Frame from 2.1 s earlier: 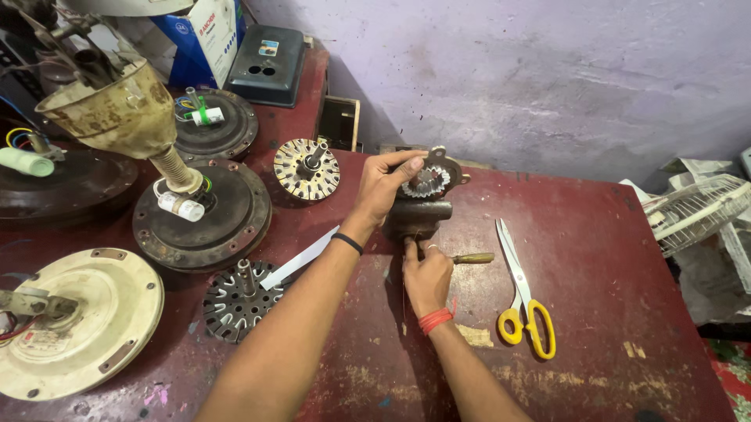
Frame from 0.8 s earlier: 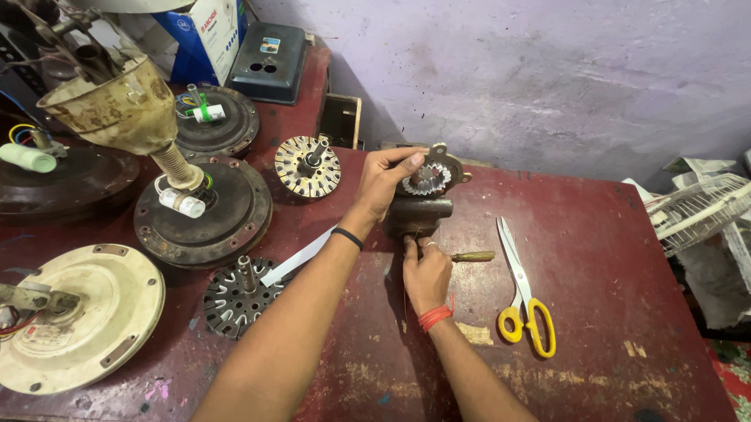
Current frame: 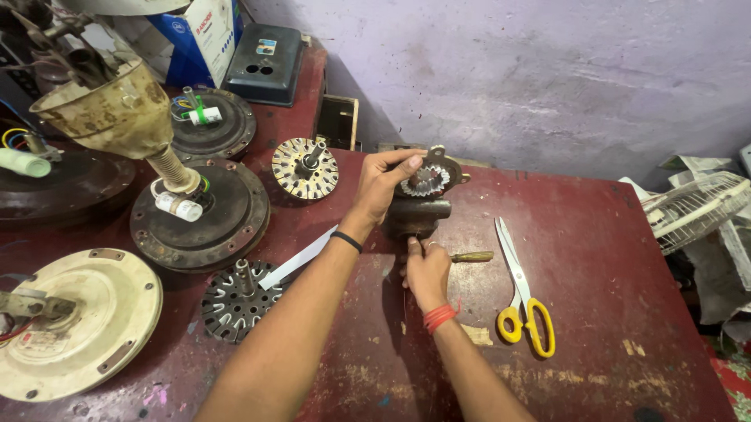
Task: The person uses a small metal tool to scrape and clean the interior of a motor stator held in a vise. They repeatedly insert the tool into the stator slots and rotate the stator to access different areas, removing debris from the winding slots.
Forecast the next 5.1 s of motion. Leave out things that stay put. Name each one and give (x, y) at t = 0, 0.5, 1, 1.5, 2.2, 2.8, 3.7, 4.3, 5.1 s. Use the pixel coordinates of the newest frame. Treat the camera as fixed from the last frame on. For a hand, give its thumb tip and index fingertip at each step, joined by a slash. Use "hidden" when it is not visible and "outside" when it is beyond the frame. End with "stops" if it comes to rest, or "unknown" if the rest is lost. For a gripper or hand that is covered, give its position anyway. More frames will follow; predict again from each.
left hand: (419, 160)/(427, 155) (419, 161)/(426, 155) (419, 162)/(425, 157) (421, 163)/(428, 158) (423, 163)/(429, 158) (421, 164)/(428, 159) (423, 166)/(429, 160) (418, 166)/(423, 158) (422, 173)/(420, 187)
right hand: (411, 241)/(408, 253) (413, 242)/(405, 245) (419, 245)/(411, 243) (415, 245)/(410, 242) (422, 231)/(410, 233) (415, 235)/(405, 232) (417, 236)/(408, 234) stops

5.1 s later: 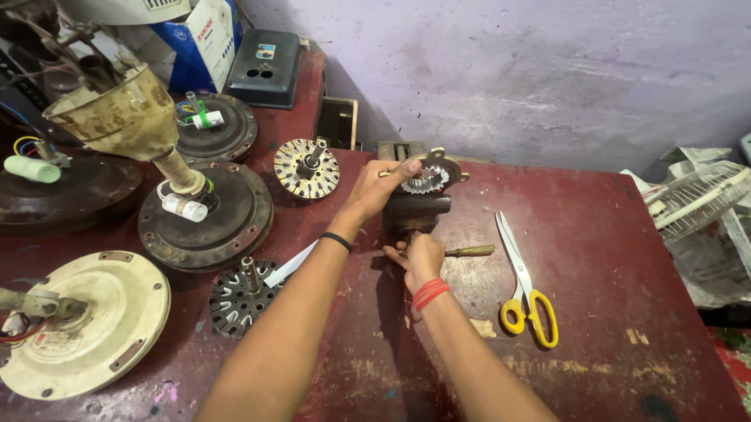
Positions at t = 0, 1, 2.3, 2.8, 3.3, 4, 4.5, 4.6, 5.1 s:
left hand: (417, 165)/(416, 180) (414, 154)/(418, 166) (423, 153)/(417, 170) (417, 149)/(411, 173) (414, 151)/(414, 168) (409, 151)/(416, 162) (447, 157)/(424, 161) (450, 155)/(424, 162) (438, 149)/(417, 167)

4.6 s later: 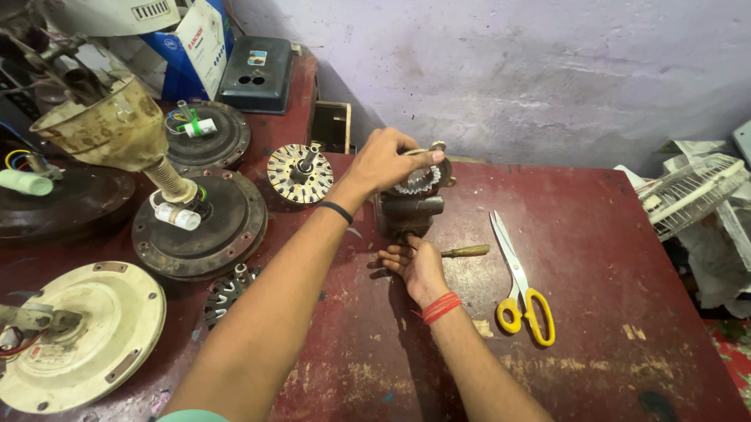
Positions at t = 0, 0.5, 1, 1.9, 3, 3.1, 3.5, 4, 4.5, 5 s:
left hand: (443, 156)/(418, 164) (431, 151)/(412, 169) (422, 150)/(407, 169) (401, 151)/(408, 170) (404, 154)/(409, 173) (407, 152)/(409, 175) (406, 155)/(408, 177) (406, 154)/(412, 174) (407, 156)/(412, 176) (417, 157)/(424, 155)

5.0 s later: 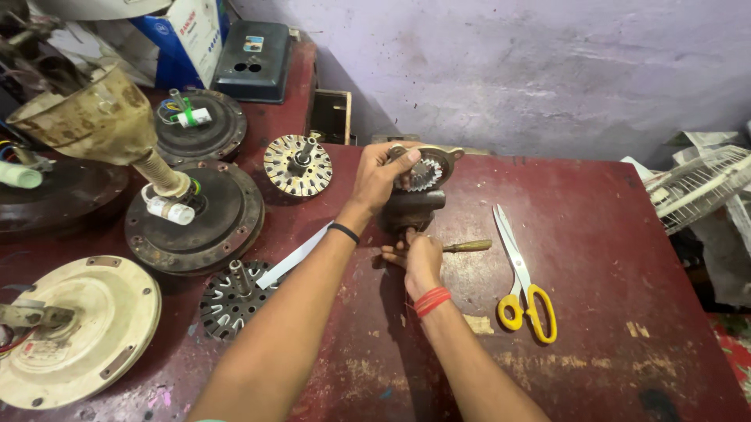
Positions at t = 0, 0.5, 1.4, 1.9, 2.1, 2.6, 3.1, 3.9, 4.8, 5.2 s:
small screwdriver-like tool with yellowish handle: (467, 246) (467, 246) (459, 248) (448, 240) (440, 229) (425, 226) (460, 234) (368, 249) (416, 213) (415, 213)
right hand: (411, 229)/(404, 235) (410, 232)/(400, 240) (461, 254)/(460, 242) (447, 248)/(445, 237) (443, 236)/(439, 223) (416, 232)/(421, 220) (450, 237)/(456, 219) (378, 256)/(372, 238) (407, 219)/(450, 204) (409, 221)/(461, 190)

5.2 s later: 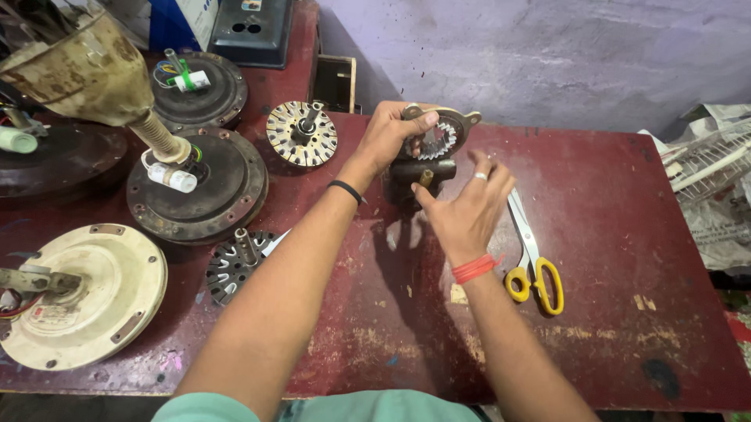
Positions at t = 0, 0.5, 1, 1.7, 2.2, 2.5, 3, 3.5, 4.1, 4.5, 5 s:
small screwdriver-like tool with yellowish handle: (425, 179) (440, 176) (445, 180) (442, 186) (439, 189) (437, 189) (438, 190) (440, 190) (444, 198) stops
right hand: (419, 186)/(475, 152) (432, 175)/(454, 156) (440, 176)/(449, 161) (444, 197)/(455, 186) (442, 194)/(434, 183) (449, 175)/(469, 164) (456, 173)/(445, 172) (463, 170)/(458, 159) (477, 177)/(462, 169) (473, 181)/(474, 175) (465, 187)/(465, 180)

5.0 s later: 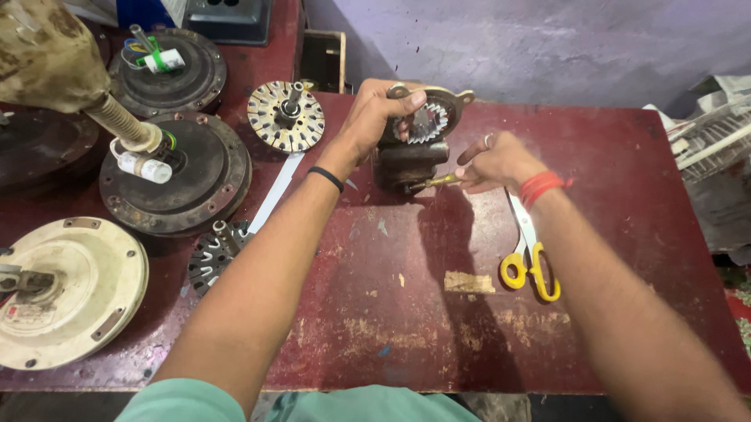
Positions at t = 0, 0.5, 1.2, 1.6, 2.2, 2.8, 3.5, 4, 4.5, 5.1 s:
small screwdriver-like tool with yellowish handle: (439, 182) (437, 181) (433, 187) (436, 185) (450, 207) (418, 230) (482, 204) (465, 195) (444, 184) (445, 184)
left hand: (424, 95)/(434, 93) (421, 93)/(433, 93) (419, 93)/(431, 92) (424, 88)/(435, 88) (352, 132)/(350, 131) (396, 222)/(395, 217) (422, 238)/(432, 237) (421, 280)/(429, 279) (438, 211)/(417, 177) (328, 69)/(335, 82)
right hand: (458, 170)/(458, 162) (462, 177)/(469, 173) (454, 184)/(461, 181) (454, 192)/(451, 180) (468, 208)/(455, 208) (434, 229)/(430, 228) (487, 213)/(499, 207) (445, 193)/(445, 159) (434, 176)/(429, 164) (454, 134)/(452, 108)

